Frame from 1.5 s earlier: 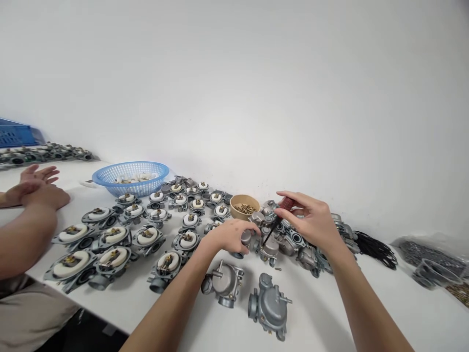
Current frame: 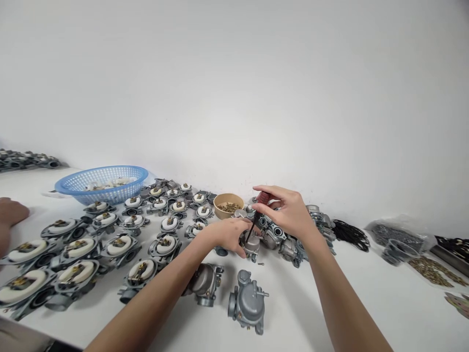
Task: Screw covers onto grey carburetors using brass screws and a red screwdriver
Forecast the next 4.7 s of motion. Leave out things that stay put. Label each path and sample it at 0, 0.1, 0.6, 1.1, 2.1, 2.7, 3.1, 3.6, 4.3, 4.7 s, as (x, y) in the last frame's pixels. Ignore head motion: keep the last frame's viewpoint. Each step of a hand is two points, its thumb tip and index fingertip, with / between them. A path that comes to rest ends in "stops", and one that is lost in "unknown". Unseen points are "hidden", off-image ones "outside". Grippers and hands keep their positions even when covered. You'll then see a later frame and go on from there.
left hand: (246, 259)/(260, 234) (246, 258)/(258, 234) (243, 258)/(258, 234) (243, 258)/(257, 234) (245, 261)/(257, 234) (247, 258)/(259, 235) (257, 260)/(259, 236) (257, 261)/(258, 235) (251, 264)/(264, 234) (239, 257)/(264, 238)
right hand: (254, 205)/(251, 191) (254, 205)/(251, 191) (251, 207)/(247, 192) (248, 209)/(244, 193) (255, 210)/(244, 192) (252, 213)/(242, 197) (251, 213)/(243, 198) (252, 210)/(244, 194) (252, 210)/(245, 192) (255, 207)/(250, 189)

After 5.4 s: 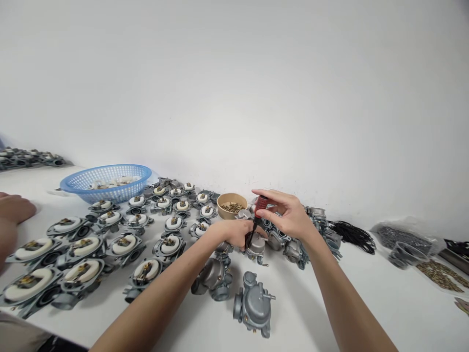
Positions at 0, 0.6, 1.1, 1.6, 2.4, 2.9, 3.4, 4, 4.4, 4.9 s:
red-handled screwdriver: (257, 215) (254, 216) (254, 216) (255, 217) (256, 215) (258, 215) (257, 216) (257, 215) (255, 213) (291, 205)
left hand: (242, 249)/(267, 238) (242, 250)/(266, 239) (243, 250)/(265, 239) (242, 248)/(263, 238) (242, 248)/(266, 237) (241, 247)/(266, 237) (243, 248)/(267, 237) (241, 247)/(263, 239) (243, 244)/(269, 242) (254, 233)/(264, 222)
right hand: (258, 210)/(251, 192) (255, 212)/(248, 195) (254, 212)/(246, 195) (252, 215)/(246, 197) (256, 213)/(247, 195) (253, 215)/(248, 197) (256, 213)/(248, 197) (253, 217)/(247, 196) (255, 212)/(248, 194) (289, 203)/(285, 187)

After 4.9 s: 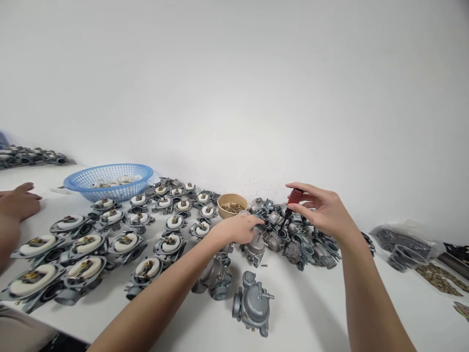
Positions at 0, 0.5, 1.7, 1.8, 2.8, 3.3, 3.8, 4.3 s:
red-handled screwdriver: (291, 205) (278, 217) (274, 222) (273, 222) (271, 221) (272, 222) (274, 221) (276, 217)
left hand: (254, 233)/(264, 222) (254, 255)/(269, 239) (261, 263)/(265, 241) (260, 263)/(266, 242) (260, 263)/(266, 242) (261, 264)/(267, 240) (262, 264)/(268, 235) (266, 265)/(266, 235)
right hand: (288, 204)/(285, 188) (276, 215)/(270, 200) (274, 214)/(264, 203) (274, 213)/(264, 202) (273, 217)/(263, 202) (272, 221)/(264, 208) (275, 218)/(262, 203) (271, 219)/(270, 205)

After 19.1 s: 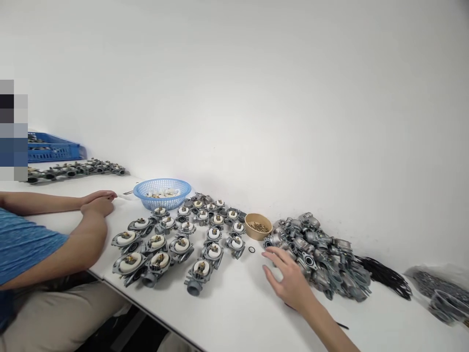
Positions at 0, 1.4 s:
open carburetor with white float: (199, 273) (230, 267)
open carburetor with white float: (213, 254) (264, 273)
right hand: (267, 266)/(261, 254) (266, 283)/(258, 261)

